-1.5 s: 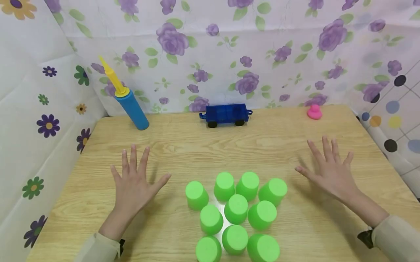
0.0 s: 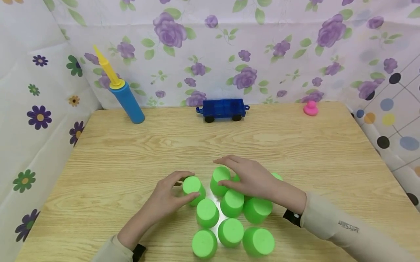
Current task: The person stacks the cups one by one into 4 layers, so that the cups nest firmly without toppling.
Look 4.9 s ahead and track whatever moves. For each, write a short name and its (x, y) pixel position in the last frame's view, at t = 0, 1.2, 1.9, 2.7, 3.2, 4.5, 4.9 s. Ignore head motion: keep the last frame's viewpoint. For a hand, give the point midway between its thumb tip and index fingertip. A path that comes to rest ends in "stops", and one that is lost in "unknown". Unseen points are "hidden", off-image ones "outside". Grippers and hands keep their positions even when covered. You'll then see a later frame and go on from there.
green plastic cup: (194, 191) (189, 141) (193, 134) stops
green plastic cup: (220, 180) (221, 182) (220, 182) (221, 182) (224, 166) (214, 133) (210, 132)
left hand: (196, 183) (190, 135) (194, 128) (190, 130) (190, 168) (206, 207) (206, 207)
right hand: (214, 173) (213, 177) (213, 177) (214, 178) (219, 161) (212, 129) (209, 129)

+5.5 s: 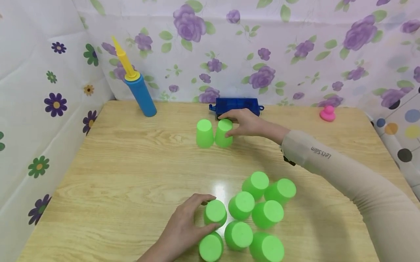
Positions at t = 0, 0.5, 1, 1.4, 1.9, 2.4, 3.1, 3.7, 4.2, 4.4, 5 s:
green plastic cup: (224, 133) (237, 137) stops
green plastic cup: (215, 213) (218, 214) (212, 179) (228, 152) (245, 129) (250, 126) (249, 132) (245, 134) stops
green plastic cup: (281, 191) (281, 191) (281, 191) (281, 191) (281, 191) (293, 192) (292, 193) (290, 193) (289, 193) (289, 193) (292, 173)
left hand: (216, 210) (218, 210) (209, 175) (224, 147) (243, 124) (249, 123) (250, 127) (246, 129) (246, 126) (246, 126) (254, 174)
right hand: (219, 128) (237, 127) (262, 145) (282, 174) (281, 184) (281, 187) (280, 188) (280, 188) (281, 190) (283, 188) (288, 166)

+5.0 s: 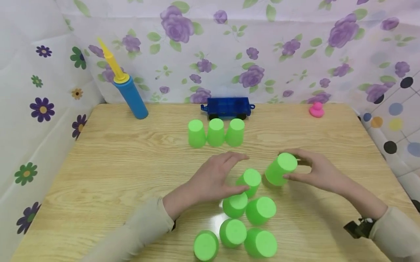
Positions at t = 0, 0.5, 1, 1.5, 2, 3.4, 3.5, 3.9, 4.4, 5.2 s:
green plastic cup: (281, 169) (276, 136) (259, 130) (258, 132) stops
green plastic cup: (235, 205) (235, 203) (235, 204) (235, 204) (236, 204) (229, 194) (223, 185) (210, 150) (200, 117) (205, 114)
left hand: (245, 171) (237, 196) (237, 201) (239, 202) (238, 202) (228, 190) (222, 181) (203, 146) (194, 111) (203, 106)
right hand: (278, 163) (274, 132) (256, 125) (255, 127) (252, 128) (265, 141) (266, 150) (263, 188) (262, 209) (262, 208)

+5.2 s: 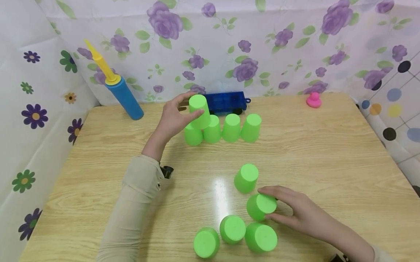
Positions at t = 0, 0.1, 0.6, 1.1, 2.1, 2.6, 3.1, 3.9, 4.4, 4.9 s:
green plastic cup: (261, 207) (261, 207) (261, 207) (261, 208) (260, 209) (268, 191) (264, 149) (228, 109) (225, 109) (220, 109)
left hand: (196, 103) (197, 103) (198, 103) (198, 105) (176, 115) (192, 194) (193, 230) (201, 235) stops
right hand: (259, 203) (259, 203) (259, 204) (259, 205) (258, 204) (267, 188) (264, 144) (226, 104) (222, 103) (218, 104)

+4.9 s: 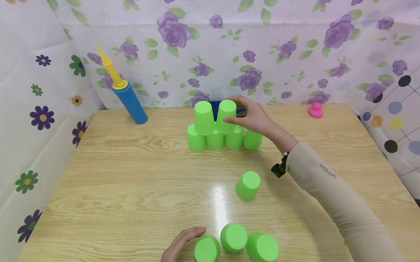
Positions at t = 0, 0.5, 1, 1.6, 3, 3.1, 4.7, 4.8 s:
green plastic cup: (207, 249) (206, 249) (204, 247) (197, 210) (249, 112) (248, 111) (248, 116) (248, 116)
left hand: (205, 244) (206, 244) (205, 241) (195, 204) (248, 109) stops
right hand: (222, 110) (222, 110) (225, 110) (243, 126) (245, 180) (245, 180) unknown

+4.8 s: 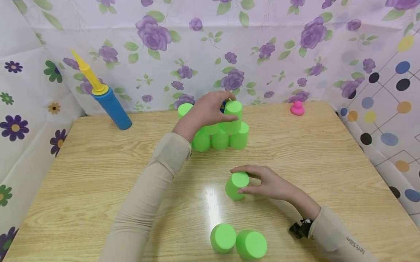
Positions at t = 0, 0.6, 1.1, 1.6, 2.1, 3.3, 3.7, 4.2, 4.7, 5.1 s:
green plastic cup: (237, 186) (237, 185) (236, 184) (239, 180) (250, 160) (221, 89) stops
left hand: (234, 110) (233, 110) (225, 125) (216, 216) (214, 241) (223, 237) (224, 236) (224, 237) (223, 239) (224, 243)
right hand: (233, 180) (232, 180) (232, 180) (235, 176) (249, 160) (216, 84) (216, 84) (216, 84) (229, 87) (243, 112)

